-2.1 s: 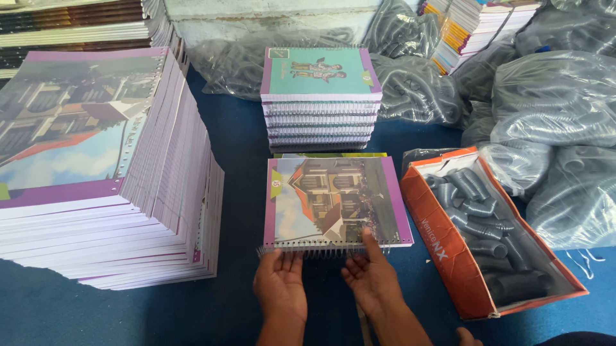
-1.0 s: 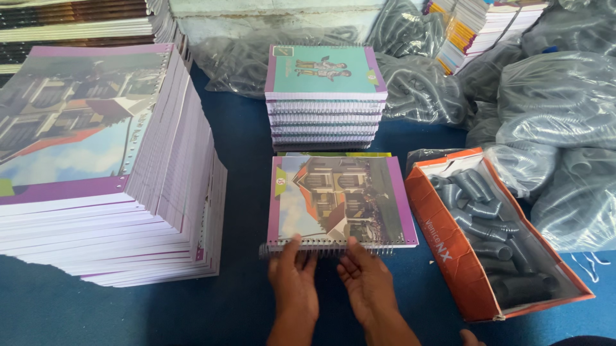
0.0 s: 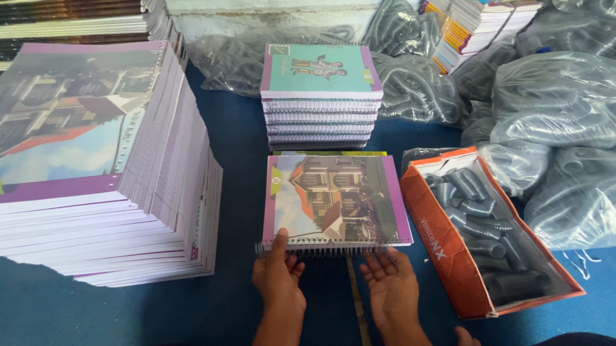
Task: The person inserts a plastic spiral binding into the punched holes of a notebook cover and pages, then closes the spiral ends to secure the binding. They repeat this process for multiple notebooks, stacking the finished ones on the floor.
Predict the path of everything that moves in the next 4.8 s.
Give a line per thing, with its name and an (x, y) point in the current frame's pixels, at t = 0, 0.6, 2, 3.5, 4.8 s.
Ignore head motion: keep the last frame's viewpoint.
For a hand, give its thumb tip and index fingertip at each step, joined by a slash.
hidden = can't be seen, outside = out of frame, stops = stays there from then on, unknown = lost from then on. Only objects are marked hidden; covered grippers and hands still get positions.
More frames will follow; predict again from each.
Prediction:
right hand: (392, 249)/(383, 246) (392, 239)/(385, 242) (371, 241)/(364, 239) (393, 246)/(386, 244) (376, 248)/(372, 239)

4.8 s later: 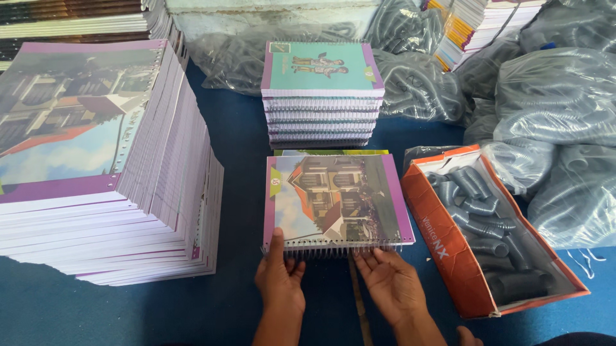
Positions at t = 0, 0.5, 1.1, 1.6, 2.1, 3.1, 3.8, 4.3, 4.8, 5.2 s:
left hand: (278, 230)/(284, 241) (283, 249)/(279, 243) (274, 246)/(281, 238) (280, 231)/(286, 248) (280, 240)/(284, 244) (281, 236)/(284, 250) (277, 240)/(285, 245) (274, 241)/(281, 235) (280, 234)/(287, 252) (289, 241)/(289, 244)
right hand: (378, 247)/(373, 238) (377, 232)/(370, 240) (402, 242)/(384, 241) (392, 240)/(382, 233) (391, 233)/(377, 235) (408, 247)/(405, 250) (406, 231)/(389, 251) (386, 235)/(381, 243) (378, 241)/(373, 238) (379, 235)/(372, 236)

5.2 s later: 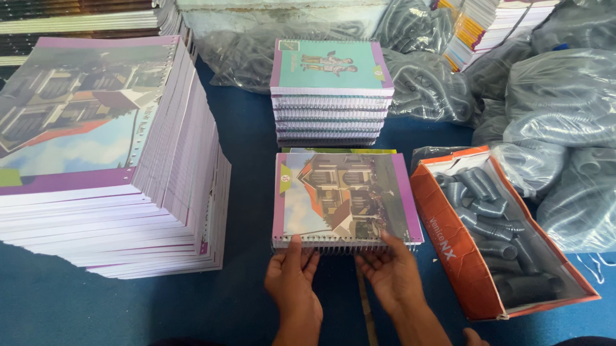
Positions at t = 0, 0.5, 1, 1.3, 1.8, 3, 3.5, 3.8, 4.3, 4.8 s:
left hand: (294, 238)/(295, 242) (285, 241)/(291, 236) (289, 234)/(294, 246) (287, 236)/(290, 242) (282, 245)/(278, 239) (278, 243)/(287, 242) (284, 247)/(283, 239) (282, 236)/(290, 251) (288, 238)/(295, 235) (289, 239)/(293, 238)
right hand: (385, 235)/(378, 236) (390, 230)/(379, 246) (416, 254)/(412, 251) (419, 244)/(415, 245) (417, 235)/(407, 245) (420, 232)/(404, 249) (417, 227)/(401, 243) (424, 228)/(399, 238) (423, 237)/(403, 240) (422, 239)/(410, 239)

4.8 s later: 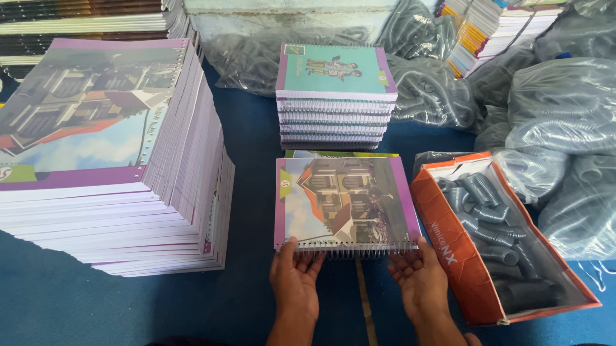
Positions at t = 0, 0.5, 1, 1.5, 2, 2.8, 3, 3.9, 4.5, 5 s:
left hand: (290, 240)/(294, 239) (288, 239)/(274, 229) (297, 240)/(290, 236) (313, 243)/(313, 240) (386, 260)/(376, 280) (389, 175)/(373, 161) (391, 174)/(373, 160) (402, 178)/(391, 155) (300, 271)/(299, 267) (288, 245)/(296, 252)
right hand: (423, 242)/(411, 243) (420, 236)/(404, 229) (426, 237)/(412, 237) (421, 242)/(405, 248) (416, 244)/(398, 251) (432, 224)/(385, 251) (419, 241)/(391, 249) (413, 257)/(411, 250) (406, 258)/(401, 253) (409, 243)/(396, 257)

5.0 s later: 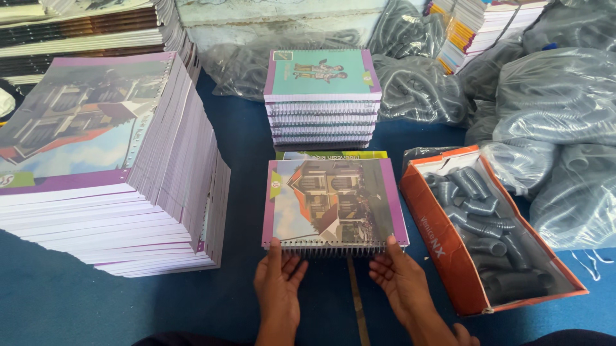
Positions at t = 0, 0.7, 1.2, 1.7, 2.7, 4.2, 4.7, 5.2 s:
purple notebook with house cover: (334, 204) (334, 203) (335, 203) (336, 203) (336, 200) (334, 240) (334, 239) (332, 245)
clear plastic spiral coil: (336, 250) (335, 249) (335, 250) (338, 249) (340, 241) (334, 220) (334, 212) (335, 221)
left hand: (274, 242)/(284, 249) (287, 265)/(268, 264) (278, 255)/(277, 246) (269, 244)/(284, 250) (336, 246)/(342, 228) (335, 232)/(335, 215) (397, 229)/(388, 205) (415, 232)/(417, 201)
right hand: (392, 237)/(381, 251) (408, 240)/(390, 246) (401, 237)/(387, 249) (394, 238)/(384, 248) (412, 238)/(392, 236) (401, 236)/(398, 223) (422, 223)/(414, 216) (422, 227)/(414, 218)

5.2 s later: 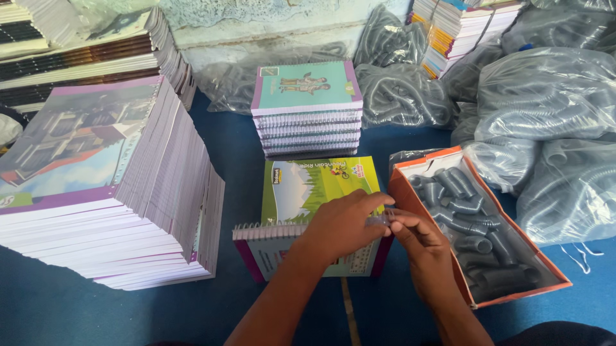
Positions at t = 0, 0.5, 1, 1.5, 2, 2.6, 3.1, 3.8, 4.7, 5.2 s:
left hand: (387, 231)/(389, 203) (386, 231)/(389, 212) (388, 233)/(391, 213) (390, 232)/(388, 214) (386, 229)/(397, 218) (382, 225)/(386, 206) (385, 225)/(389, 220) (383, 230)/(389, 213) (333, 227)/(343, 204) (287, 230)/(278, 202)
right hand: (398, 227)/(390, 219) (402, 226)/(394, 229) (402, 223)/(394, 227) (399, 224)/(395, 233) (404, 220)/(398, 223) (402, 219)/(398, 219) (403, 216)/(398, 220) (402, 215)/(397, 220) (373, 236)/(376, 225) (358, 261)/(356, 241)

